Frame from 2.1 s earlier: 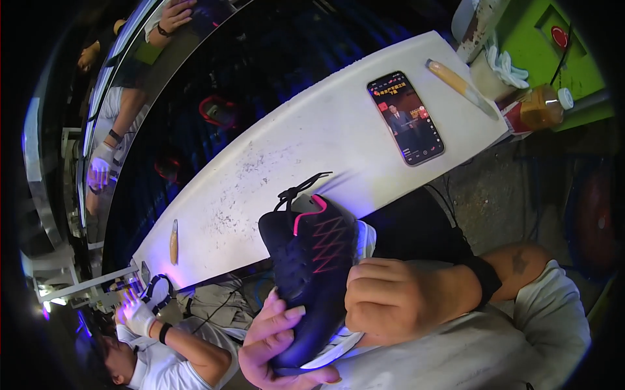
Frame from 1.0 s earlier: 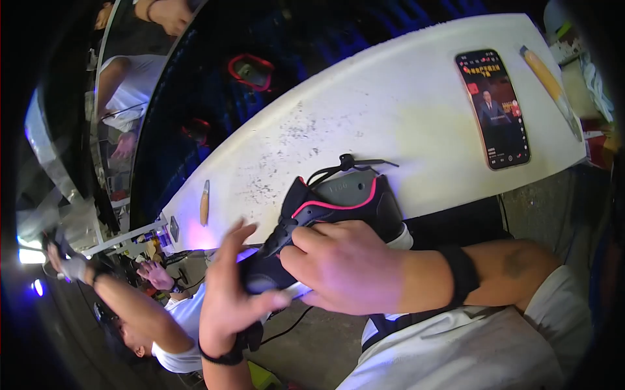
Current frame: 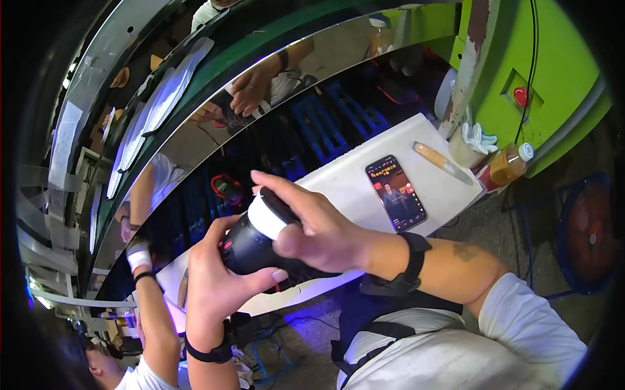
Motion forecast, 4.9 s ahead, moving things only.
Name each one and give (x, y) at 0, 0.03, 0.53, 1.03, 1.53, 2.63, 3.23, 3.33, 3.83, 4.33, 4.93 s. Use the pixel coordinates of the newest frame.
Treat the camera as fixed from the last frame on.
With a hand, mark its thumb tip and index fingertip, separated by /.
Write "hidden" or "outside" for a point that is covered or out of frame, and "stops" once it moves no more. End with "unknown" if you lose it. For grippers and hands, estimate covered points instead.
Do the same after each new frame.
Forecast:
black shoe upper with pink trim: (252, 249) (250, 248) (246, 256) (292, 269) (318, 298) hidden hidden hidden hidden outside outside
white shoe sole: (271, 214) (270, 216) (262, 213) (304, 236) (358, 308) outside hidden hidden hidden outside outside
black shoe upper with pink trim: (395, 86) (395, 86) (395, 86) (395, 86) (395, 86) hidden hidden (376, 106) (296, 181) (293, 254) (292, 250)
white shoe sole: (146, 115) (146, 115) (146, 115) (146, 115) (146, 115) (146, 115) (146, 115) (146, 115) (146, 115) (119, 150) (241, 32)
white shoe sole: (176, 86) (176, 86) (176, 86) (176, 86) (176, 86) (176, 86) (176, 86) (176, 86) (176, 86) (176, 86) (225, 36)
left hand: (284, 273)/(241, 229) (282, 274)/(241, 230) (262, 275)/(225, 238) (321, 291)/(268, 245) (339, 329)/(302, 303) (282, 271)/(258, 259) (286, 275)/(272, 269) (288, 276)/(274, 269) (271, 281)/(241, 271) (300, 284)/(258, 257) (294, 280)/(259, 254)
right hand: (283, 238)/(261, 173) (271, 238)/(258, 177) (264, 202)/(254, 184) (307, 262)/(275, 198) (364, 342)/(317, 292) outside (308, 114)/(296, 108) (353, 132)/(353, 122) (303, 170)/(291, 152) (121, 196)/(117, 169) (238, 55)/(234, 45)

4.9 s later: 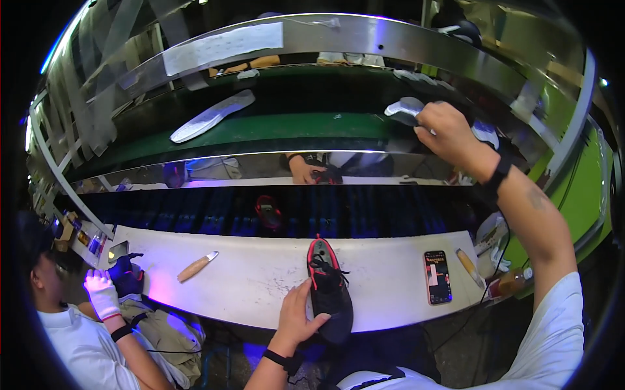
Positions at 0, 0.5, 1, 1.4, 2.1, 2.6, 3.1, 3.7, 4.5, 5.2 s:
black shoe upper with pink trim: (329, 291) (319, 293) (314, 284) (332, 308) (365, 307) (421, 303) (418, 331) (426, 327) (432, 306) (431, 296)
white shoe sole: (408, 111) (380, 302) (379, 304) (380, 302) (446, 327) (435, 330) (433, 366) (441, 363) (452, 335) (438, 324)
white shoe sole: (402, 107) (438, 127) stops
left hand: (330, 315)/(309, 281) (330, 348)/(313, 312) (312, 329)/(298, 306) (316, 344)/(291, 296) (334, 336)/(340, 298) (432, 350)/(405, 339) (419, 385)/(398, 376) (427, 374)/(408, 373) (427, 343)/(420, 334) (426, 337)/(420, 312)
right hand: (419, 136)/(420, 127) (403, 345)/(399, 342) (397, 342)/(396, 333) (397, 342)/(396, 334) (438, 340)/(438, 324) (447, 336)/(443, 324) (437, 377)/(445, 356) (446, 369)/(454, 346) (492, 293)/(464, 305) (486, 341)/(468, 300)

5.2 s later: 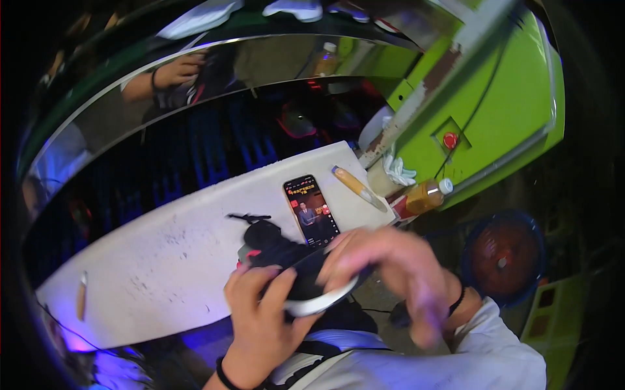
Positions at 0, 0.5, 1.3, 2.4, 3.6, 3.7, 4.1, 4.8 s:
black shoe upper with pink trim: (288, 265) (251, 318) (242, 314) (204, 301) (165, 271) (156, 277) (172, 281) (262, 319)
white shoe sole: (320, 302) (287, 369) (267, 360) (196, 350) (220, 229) (209, 232) (189, 254) (312, 317)
left hand: (319, 308)/(290, 284) outside/(221, 380) (268, 387)/(216, 359) (186, 351)/(162, 321) (180, 303)/(141, 243) (176, 311)/(136, 251) (212, 309)/(160, 245) (308, 355)/(260, 323)
right hand: (407, 347)/(350, 276) (294, 386)/(286, 352) (278, 351)/(276, 325) (212, 346)/(205, 325) (238, 182)/(204, 163) (226, 193)/(194, 170) (186, 251)/(169, 215) (346, 345)/(285, 308)

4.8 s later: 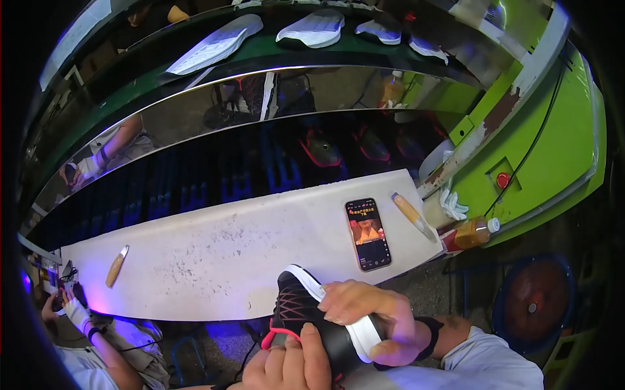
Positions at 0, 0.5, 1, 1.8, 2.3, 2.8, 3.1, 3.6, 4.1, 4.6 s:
black shoe upper with pink trim: (308, 322) (277, 328) (221, 312) hidden hidden hidden hidden hidden hidden hidden
white shoe sole: (352, 327) (329, 360) (235, 338) hidden hidden hidden hidden hidden hidden hidden
black shoe upper with pink trim: (372, 144) (372, 144) (372, 144) (372, 144) (372, 144) (347, 148) (346, 148) (275, 158) (236, 282) (241, 281)
white shoe sole: (311, 29) (311, 29) (311, 29) (311, 29) (311, 29) (311, 29) (311, 29) (311, 29) (266, 27) (373, 266)
left hand: (339, 360)/(305, 325) (305, 388)/(281, 339) (214, 337)/(178, 324) (232, 282)/(219, 273) (231, 285)/(222, 282) (225, 286)/(218, 284) (225, 285)/(219, 284) (218, 289)/(190, 273) (255, 303)/(216, 275) (261, 332)/(256, 316)
right hand: (376, 355)/(330, 315) outside/(296, 338) (256, 333)/(235, 288) unknown

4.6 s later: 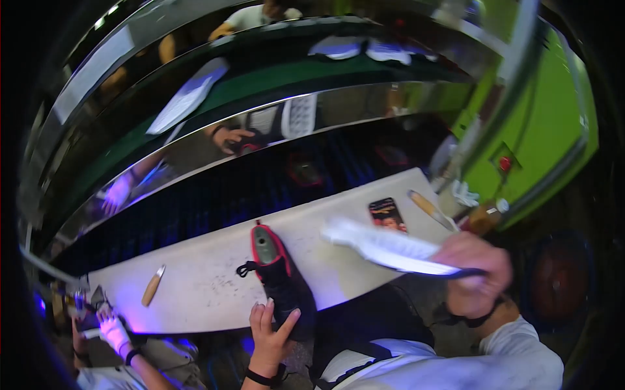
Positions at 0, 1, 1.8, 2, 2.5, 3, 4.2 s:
black shoe upper with pink trim: (281, 283) (374, 282) (366, 315) (364, 316) (378, 305) (387, 284) (365, 280)
white shoe sole: (400, 251) (406, 312) (390, 361) (390, 363) (408, 346) (420, 315) (403, 278)
left hand: (301, 331)/(297, 315) (370, 346)/(333, 336) (393, 373)/(358, 373) (391, 376)/(354, 375) (405, 346)/(372, 356) (399, 325)/(387, 319) (349, 373)/(301, 342)
right hand: (451, 289)/(438, 263) (381, 337)/(386, 316) (403, 373)/(415, 342) (406, 367)/(416, 343) (423, 340)/(414, 300) (445, 259)/(416, 283) (382, 381)/(361, 340)

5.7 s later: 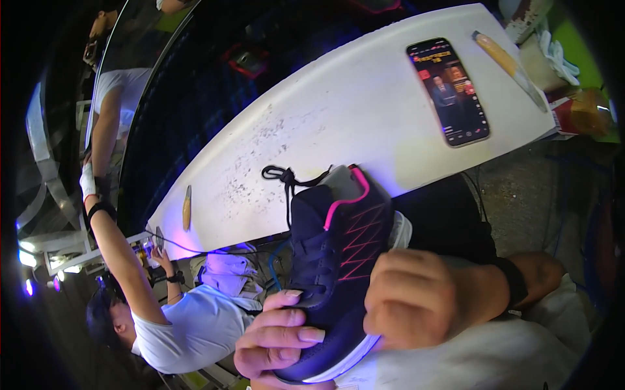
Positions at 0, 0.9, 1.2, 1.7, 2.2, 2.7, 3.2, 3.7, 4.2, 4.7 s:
black shoe upper with pink trim: (332, 268) (334, 255) (317, 246) (297, 226) (309, 195) (227, 188) (216, 180) (247, 178) (238, 149) (366, 271)
white shoe sole: (356, 353) (351, 338) (328, 319) (291, 288) (313, 233) (209, 156) (196, 131) (283, 105) (225, 90) (430, 236)
left hand: (322, 381)/(265, 344) (362, 358)/(305, 320) (336, 341)/(274, 307) (297, 313)/(237, 264) (265, 236)/(276, 222) (286, 212)/(219, 142) (271, 214)/(224, 147) (258, 213)/(223, 156) (297, 178)/(230, 122) (412, 286)/(322, 208)
right hand: (369, 328)/(377, 314) (368, 312)/(376, 303) (356, 285)/(371, 274) (318, 271)/(318, 247) (348, 205)/(361, 139) (165, 220)/(208, 65) (141, 179)/(204, 53) (284, 35)/(252, 31) (194, 86)/(214, 49) (439, 343)/(338, 121)

